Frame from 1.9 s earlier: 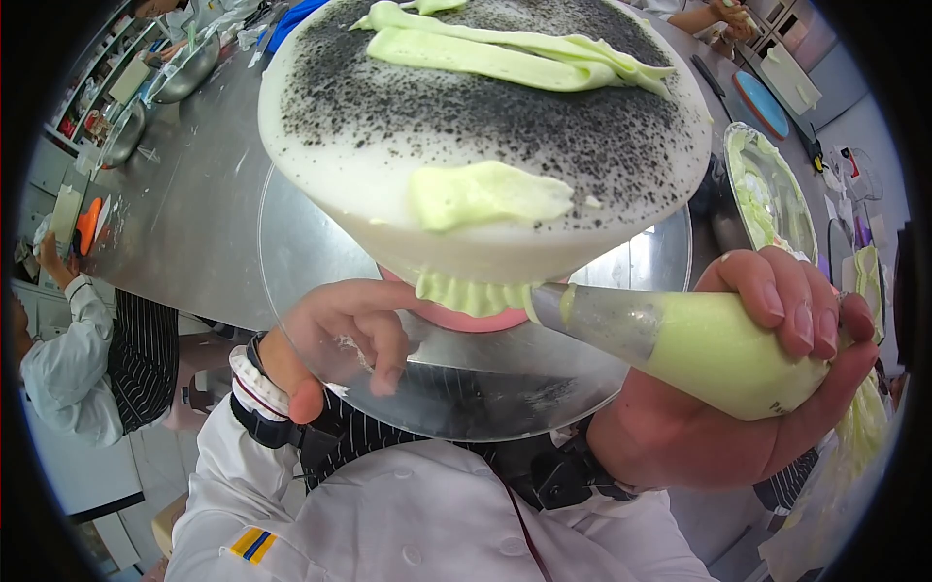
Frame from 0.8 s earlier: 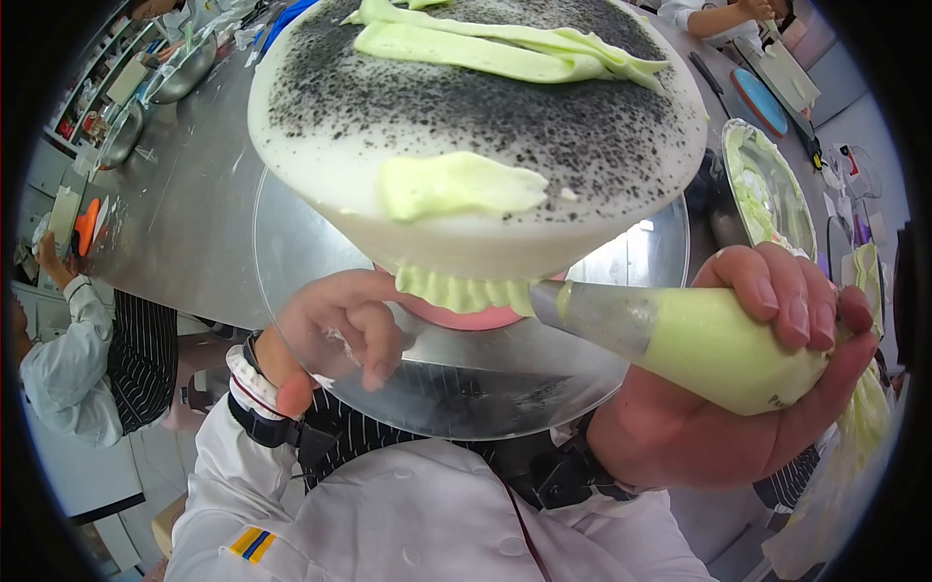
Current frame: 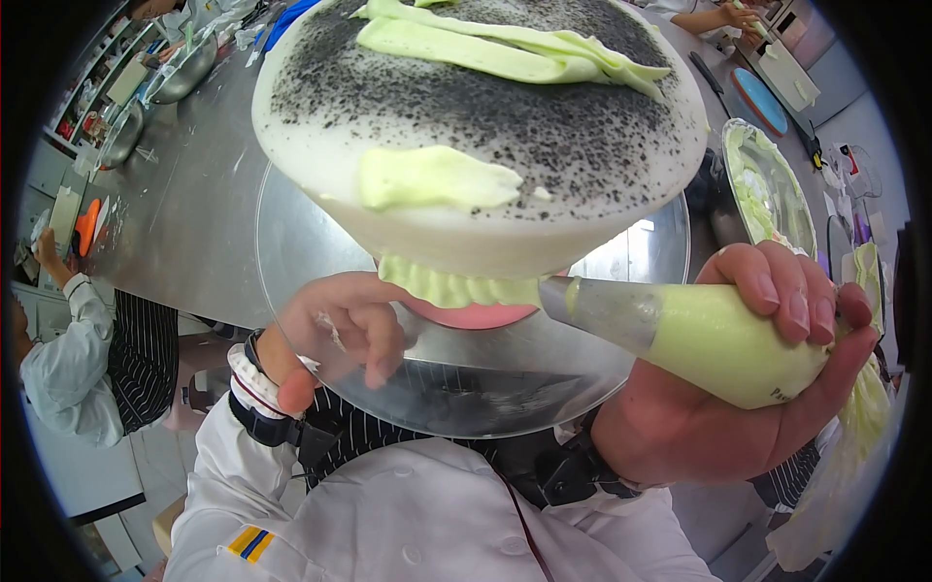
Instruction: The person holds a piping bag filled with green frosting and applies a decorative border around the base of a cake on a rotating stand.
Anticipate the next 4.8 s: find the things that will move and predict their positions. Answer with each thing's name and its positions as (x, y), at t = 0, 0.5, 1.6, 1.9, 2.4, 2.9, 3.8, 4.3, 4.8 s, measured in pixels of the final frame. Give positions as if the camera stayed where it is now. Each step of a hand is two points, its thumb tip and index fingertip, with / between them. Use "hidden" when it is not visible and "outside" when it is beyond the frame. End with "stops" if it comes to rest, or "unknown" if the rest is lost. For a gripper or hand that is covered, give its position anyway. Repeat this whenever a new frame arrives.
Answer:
piping bag of green frosting: (714, 340) (730, 330) (704, 362) (717, 358) (718, 386) (718, 408) (728, 412) (720, 420) (711, 423)
white cake with dark speckled top: (479, 122) (494, 120) (471, 137) (491, 133) (487, 130) (493, 120) (502, 124) stops
glass turntable with pink base: (470, 295) (485, 290) (452, 303) (471, 298) (462, 291) stops
left hand: (268, 409)/(406, 283) (278, 408)/(417, 283) (305, 432)/(416, 290) (310, 433)/(419, 294) (297, 426)/(416, 295) (287, 423)/(427, 294) (300, 431)/(429, 294) (308, 430)/(431, 295) (307, 427)/(427, 296)
right hand: (863, 351)/(856, 306) (867, 342)/(859, 305) (870, 366)/(863, 334) (869, 380)/(865, 349) (862, 438)/(860, 402) (840, 491)/(860, 447) (833, 506)/(859, 466) (838, 508)/(847, 464) (836, 510)/(849, 464)

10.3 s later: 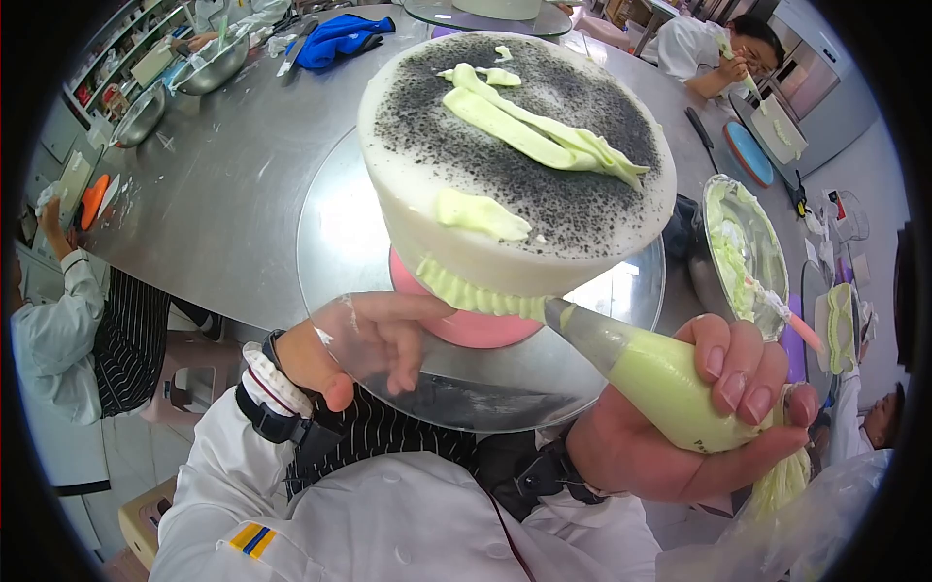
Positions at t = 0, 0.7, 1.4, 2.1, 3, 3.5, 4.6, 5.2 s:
left hand: (326, 411)/(444, 310) (321, 406)/(441, 308) (315, 410)/(438, 306) (327, 413)/(437, 305) (324, 412)/(435, 304) (324, 413)/(435, 305) (314, 405)/(432, 304) (316, 410)/(428, 296)

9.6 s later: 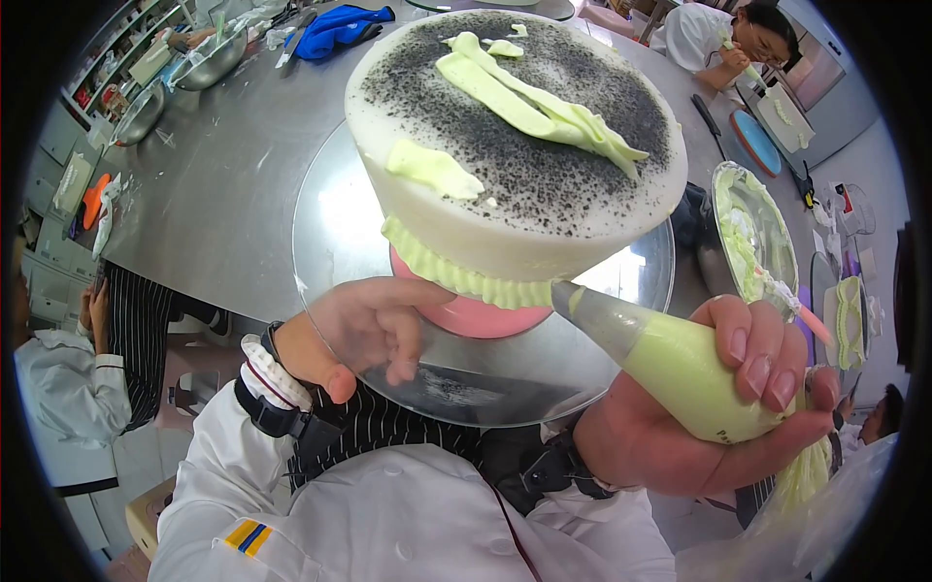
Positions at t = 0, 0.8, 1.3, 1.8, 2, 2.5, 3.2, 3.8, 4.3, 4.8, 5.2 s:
right hand: (827, 428)/(820, 398) (825, 428)/(820, 395) (825, 425)/(817, 392) (826, 421)/(817, 389) (826, 421)/(817, 390) (826, 417)/(821, 387) (828, 419)/(823, 388) (827, 420)/(821, 388) (827, 416)/(821, 379) (827, 409)/(821, 372) (829, 406)/(823, 370)

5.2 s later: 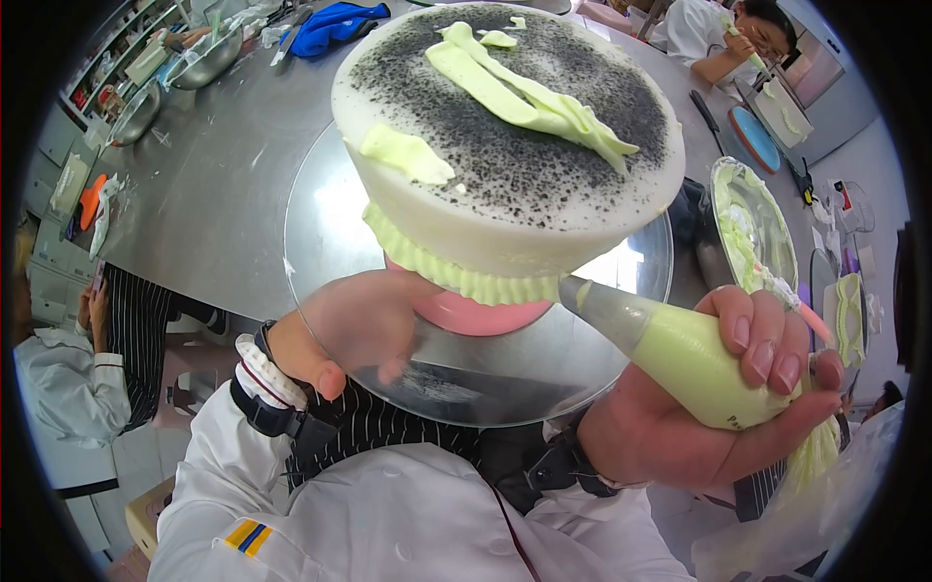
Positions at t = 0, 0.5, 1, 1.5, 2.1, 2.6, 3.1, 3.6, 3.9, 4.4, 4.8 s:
piping bag of green frosting: (696, 364) (699, 364) (714, 364) (752, 359) (768, 412) (759, 434) (777, 440) (788, 418) (773, 397) (744, 413) (717, 561)
white cake with dark speckled top: (504, 145) (503, 145) (503, 145) (495, 138) (481, 139) (461, 132) (440, 136) (444, 140) (450, 145) (486, 155) (485, 138)
glass turntable with pink base: (475, 288) (474, 288) (474, 287) (464, 292) (479, 287) (501, 262) (501, 253) (507, 247) (518, 254) (481, 264) (416, 259)
left hand: (330, 398)/(434, 287) (325, 399)/(435, 291) (325, 396)/(433, 288) (345, 423)/(437, 296) (244, 258)/(365, 214) (269, 251)/(390, 242) (308, 240)/(412, 236) (365, 302)/(421, 283) (375, 319)/(433, 274) (371, 435)/(444, 318) (351, 427)/(398, 279)
right hand: (831, 410)/(826, 372) (832, 409)/(825, 374) (833, 425)/(828, 389) (841, 390)/(835, 365) (835, 435)/(830, 422) (816, 447)/(818, 426) (819, 461)/(816, 443) (841, 452)/(842, 428) (842, 433)/(833, 413) (826, 437)/(817, 418) (791, 572)/(788, 561)

